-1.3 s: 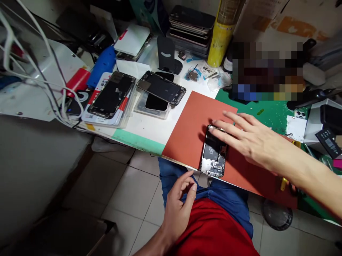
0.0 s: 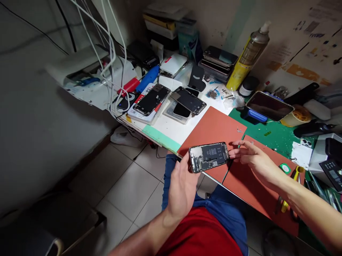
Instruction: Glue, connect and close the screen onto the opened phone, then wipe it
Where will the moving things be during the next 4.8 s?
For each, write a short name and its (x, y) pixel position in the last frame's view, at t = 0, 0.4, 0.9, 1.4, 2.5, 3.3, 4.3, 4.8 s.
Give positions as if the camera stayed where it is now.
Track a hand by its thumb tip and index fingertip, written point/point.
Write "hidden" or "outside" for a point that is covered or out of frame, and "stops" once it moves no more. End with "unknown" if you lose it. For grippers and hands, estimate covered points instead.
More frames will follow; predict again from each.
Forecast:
opened phone with exposed battery: (209, 156) (214, 141) (229, 188) (232, 196) (235, 200) (236, 200) (207, 155) (209, 154)
left hand: (178, 158)/(197, 147) (196, 138)/(210, 127) (228, 173)/(237, 164) (229, 180)/(235, 171) (234, 180)/(242, 174) (232, 181)/(240, 174) (232, 146)/(221, 146) (214, 163)/(224, 138)
right hand: (240, 160)/(233, 146) (247, 160)/(242, 153) (254, 167)/(249, 153) (256, 166)/(251, 157) (259, 167)/(253, 159) (259, 168)/(254, 159) (298, 199)/(287, 199) (282, 192)/(279, 194)

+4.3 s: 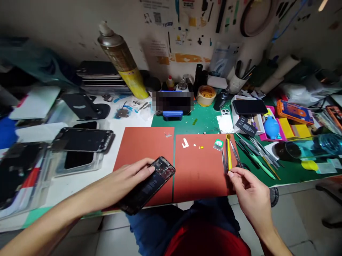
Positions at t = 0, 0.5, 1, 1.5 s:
opened phone with exposed battery: (148, 186) (156, 178) (155, 181) (151, 184)
metal tweezers: (224, 162) (224, 162) (215, 177) (223, 181)
left hand: (155, 167)/(156, 166) (158, 189)/(154, 156) (150, 192)/(150, 162) unknown
right hand: (230, 172)/(229, 174) (225, 169)/(227, 170) (215, 178)/(217, 169) (211, 181)/(212, 173)

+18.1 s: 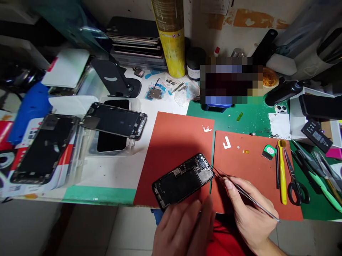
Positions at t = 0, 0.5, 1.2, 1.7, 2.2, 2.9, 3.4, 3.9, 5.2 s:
metal tweezers: (247, 195) (246, 195) (246, 194) (246, 194) (246, 194) (245, 194) (245, 194) (244, 194) (296, 156)
right hand: (227, 185)/(228, 181) (227, 184)/(228, 181) (226, 184)/(227, 181) (226, 184)/(227, 181) (226, 184)/(228, 181) (226, 184)/(227, 182) (225, 184)/(227, 181) (225, 184)/(227, 180) (286, 149)/(284, 144)

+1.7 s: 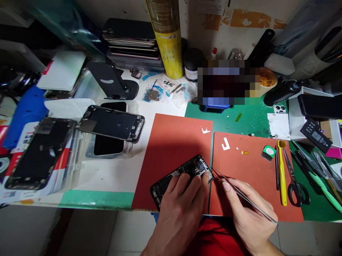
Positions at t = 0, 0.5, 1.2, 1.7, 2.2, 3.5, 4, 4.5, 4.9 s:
metal tweezers: (245, 196) (245, 197) (245, 197) (244, 196) (244, 196) (295, 157) (294, 162) (332, 194) (287, 197)
left hand: (201, 188)/(209, 174) (200, 188)/(209, 173) (200, 187)/(209, 173) (200, 188)/(208, 174) (200, 188)/(208, 174) (190, 190)/(204, 179) unknown
right hand: (226, 186)/(227, 184) (226, 186)/(227, 184) (225, 186)/(227, 184) (225, 186)/(226, 183) (224, 186)/(226, 183) (286, 150)/(284, 145) (287, 157)/(281, 152) (297, 173)/(301, 166) (261, 187)/(261, 182)

